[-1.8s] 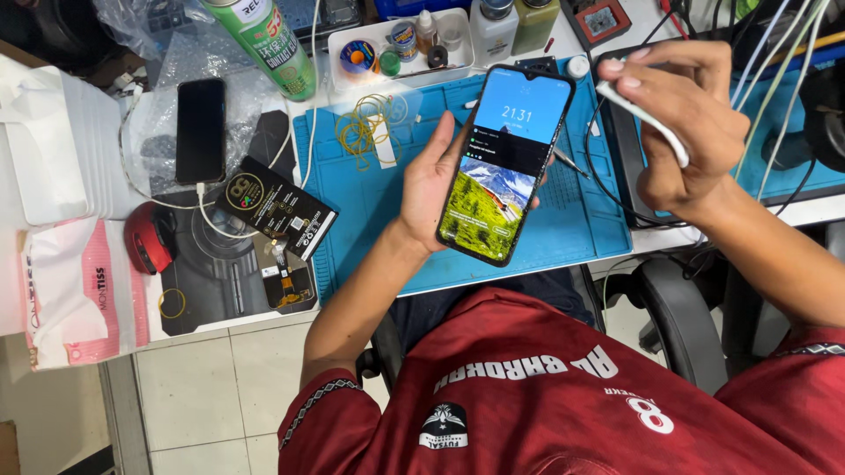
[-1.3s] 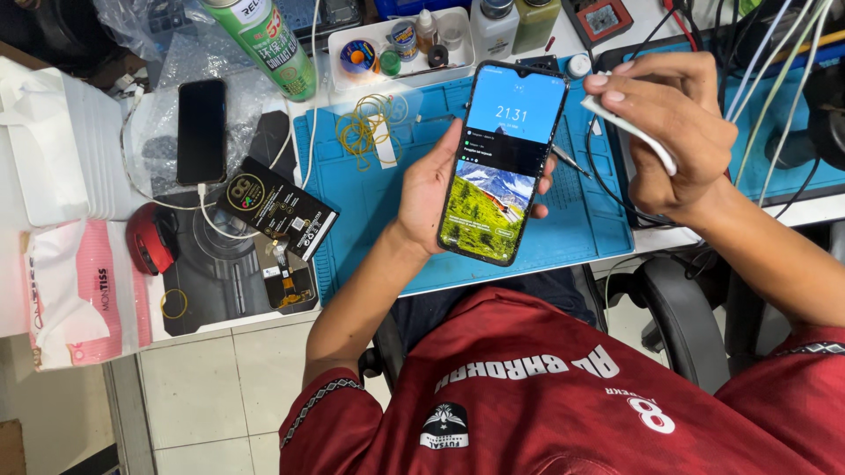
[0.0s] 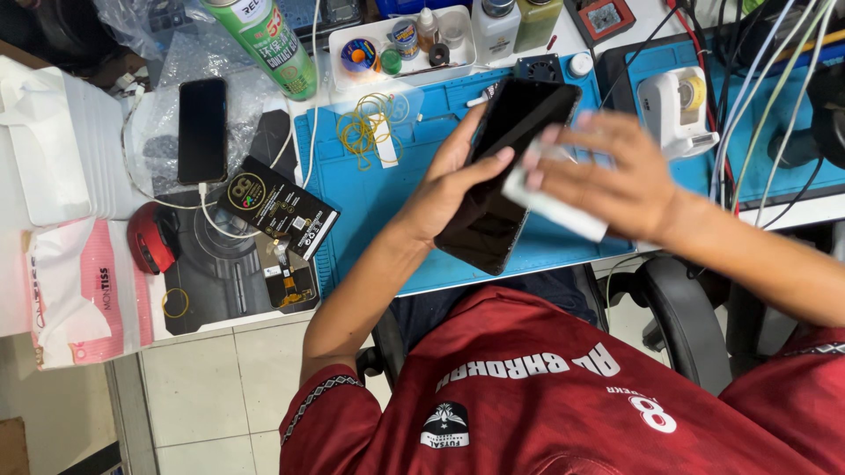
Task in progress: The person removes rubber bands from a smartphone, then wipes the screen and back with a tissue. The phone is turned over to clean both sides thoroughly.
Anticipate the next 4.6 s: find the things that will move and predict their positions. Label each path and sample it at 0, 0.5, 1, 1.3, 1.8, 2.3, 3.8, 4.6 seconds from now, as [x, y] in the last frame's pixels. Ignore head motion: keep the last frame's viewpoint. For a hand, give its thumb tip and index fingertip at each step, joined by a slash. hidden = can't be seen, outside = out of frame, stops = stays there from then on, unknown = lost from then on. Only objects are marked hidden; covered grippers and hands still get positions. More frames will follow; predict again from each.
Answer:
black smartphone: [506, 175] [513, 176] [493, 175] [491, 172] [501, 170] [498, 173] [498, 167] [491, 150]
folded white tissue: [552, 202] [537, 233] [568, 134] [552, 133] [523, 227] [545, 158] [537, 169] [521, 231]
left hand: [506, 155]/[508, 94] [521, 160]/[507, 75] [506, 162]/[496, 81] [501, 159]/[487, 75] [504, 155]/[490, 72] [504, 157]/[492, 76] [497, 149]/[475, 65] [486, 130]/[460, 56]
right hand: [549, 189]/[531, 174] [544, 191]/[526, 194] [545, 169]/[534, 148] [532, 164]/[523, 150] [531, 234]/[516, 205] [533, 193]/[520, 158] [526, 206]/[517, 164] [523, 206]/[509, 180]

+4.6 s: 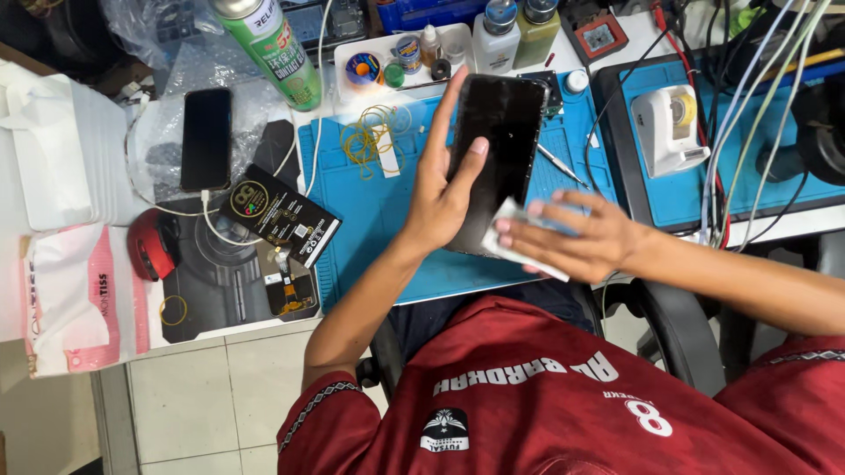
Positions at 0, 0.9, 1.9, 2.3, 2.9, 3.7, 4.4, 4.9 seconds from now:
black smartphone: [492, 165] [480, 187] [472, 189] [464, 180] [469, 184] [487, 193] [491, 196] [494, 199]
folded white tissue: [522, 243] [519, 188] [517, 197] [517, 209] [514, 177] [608, 106] [617, 99] [588, 128]
left hand: [488, 146]/[464, 76] [499, 185]/[466, 160] [484, 186]/[453, 159] [477, 180]/[445, 154] [479, 174]/[451, 143] [436, 149]/[520, 151] [441, 151]/[522, 162] [445, 152]/[526, 166]
right hand: [523, 219]/[510, 194] [525, 215]/[528, 166] [527, 211]/[519, 174] [525, 217]/[516, 183] [527, 193]/[516, 154] [614, 95]/[589, 83] [611, 102]/[604, 65] [568, 127]/[566, 105]

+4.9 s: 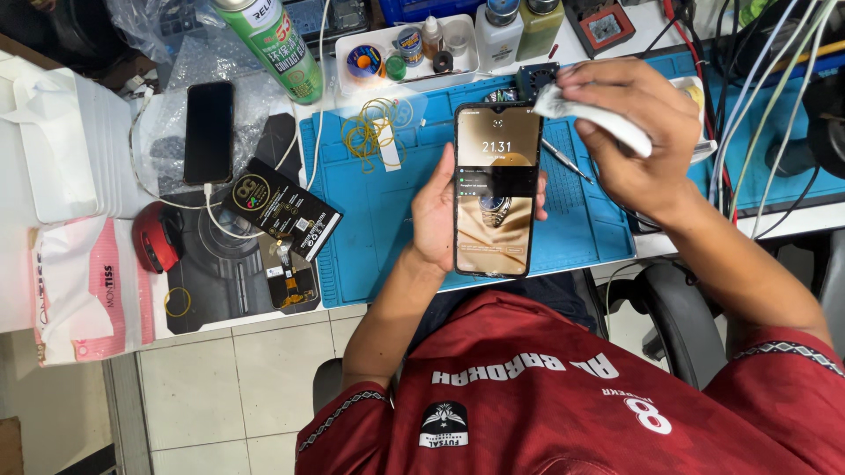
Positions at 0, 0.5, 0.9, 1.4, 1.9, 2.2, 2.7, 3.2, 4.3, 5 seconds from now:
black smartphone: [496, 190] [484, 183] [492, 194] [499, 189] [505, 189] [508, 183] [511, 189] [501, 184] [481, 188] [460, 206]
folded white tissue: [594, 116] [538, 218] [542, 233] [542, 172] [545, 183] [544, 181] [578, 156] [605, 101] [500, 241] [478, 175]
left hand: [447, 142]/[529, 156] [441, 134]/[508, 140] [475, 145]/[492, 115] [490, 143]/[505, 110] [495, 141]/[504, 104] [497, 140]/[508, 103] [498, 141]/[516, 102] [484, 135]/[497, 96] [467, 148]/[477, 124] [442, 174]/[437, 150]
right hand: [574, 116]/[571, 92] [536, 204]/[512, 197] [540, 204]/[524, 194] [559, 201]/[548, 191] [560, 206]/[550, 188] [568, 205]/[551, 188] [585, 155]/[583, 150] [615, 120]/[605, 114] [516, 266]/[496, 226] [495, 236]/[472, 178]

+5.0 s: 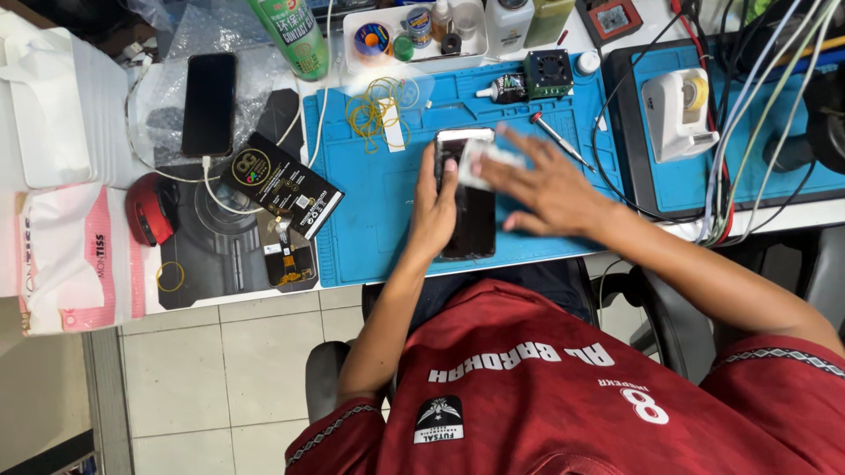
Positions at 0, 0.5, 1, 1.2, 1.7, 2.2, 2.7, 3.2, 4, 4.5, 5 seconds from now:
black smartphone: [466, 194] [459, 172] [457, 175] [475, 186] [472, 186] [488, 197] [485, 198] [481, 184] [478, 127] stops
folded white tissue: [486, 164] [480, 174] [479, 184] [495, 163] [492, 159] [518, 139] [513, 140] [525, 141] [462, 197] [476, 190] [489, 155]
left hand: [450, 161]/[445, 136] [437, 149]/[426, 126] [437, 152]/[430, 126] [453, 157]/[450, 132] [458, 156]/[451, 130] [455, 154]/[490, 138] [455, 156]/[508, 160] [456, 183]/[487, 149] [453, 161]/[449, 112] stops
right hand: [500, 226]/[480, 166] [479, 243]/[484, 175] [487, 228]/[473, 172] [490, 226]/[476, 169] [497, 212]/[484, 165] [540, 171]/[522, 132] [532, 171]/[520, 136] [526, 156]/[531, 126] [493, 208]/[464, 197] [492, 200]/[471, 186] [505, 189]/[479, 169]

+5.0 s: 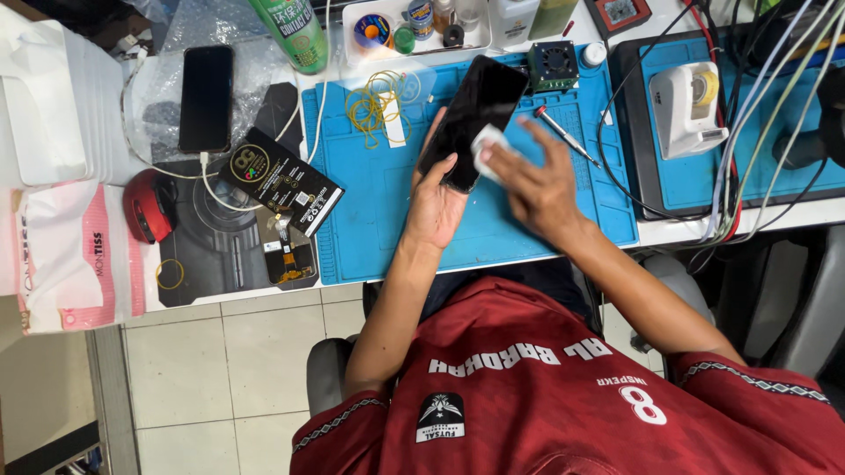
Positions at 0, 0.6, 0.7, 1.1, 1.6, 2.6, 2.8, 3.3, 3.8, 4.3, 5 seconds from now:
black smartphone: [473, 124] [476, 124] [474, 123] [470, 121] [474, 124] [482, 126] [486, 133] [483, 124] [482, 128] [481, 128] [491, 132]
folded white tissue: [490, 150] [472, 186] [473, 191] [472, 189] [497, 144] [482, 182] [479, 187] [484, 190] [489, 181] [498, 173] [508, 159]
right hand: [506, 185]/[480, 165] [493, 204]/[467, 188] [495, 202]/[467, 186] [498, 192]/[470, 177] [508, 183]/[483, 159] [492, 202]/[472, 187] [483, 211]/[470, 193] [482, 214]/[475, 196] [486, 208]/[480, 191] [493, 199]/[486, 181] [503, 182]/[496, 168]

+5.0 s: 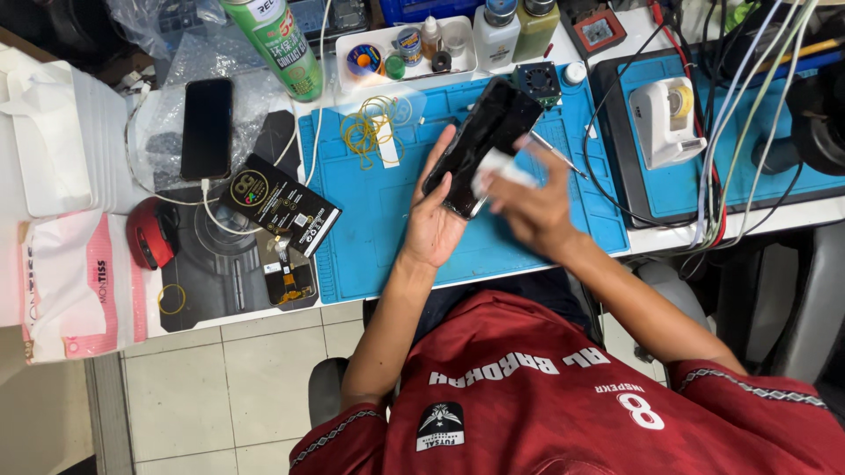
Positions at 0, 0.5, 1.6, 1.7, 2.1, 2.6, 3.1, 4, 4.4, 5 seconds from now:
black smartphone: [482, 148] [473, 146] [454, 149] [442, 149] [440, 154] [448, 155] [430, 150] stops
folded white tissue: [499, 173] [484, 178] [538, 154] [526, 168] [543, 168] [536, 173] [494, 210] [541, 162] [479, 193] [488, 192]
left hand: [450, 174]/[453, 129] [445, 178]/[443, 128] [404, 178]/[435, 145] [426, 184]/[438, 137] [456, 188]/[449, 135] [475, 181]/[464, 132] [442, 176]/[438, 140] [432, 171]/[427, 131] [460, 175]/[449, 133] [460, 177]/[437, 131]
right hand: [495, 195]/[487, 182] [495, 188]/[489, 173] [523, 152]/[519, 137] [512, 165]/[507, 153] [540, 162]/[524, 150] [526, 169]/[517, 155] [490, 202]/[475, 189] [518, 165]/[521, 152] [489, 194]/[476, 182] [485, 199]/[477, 180]

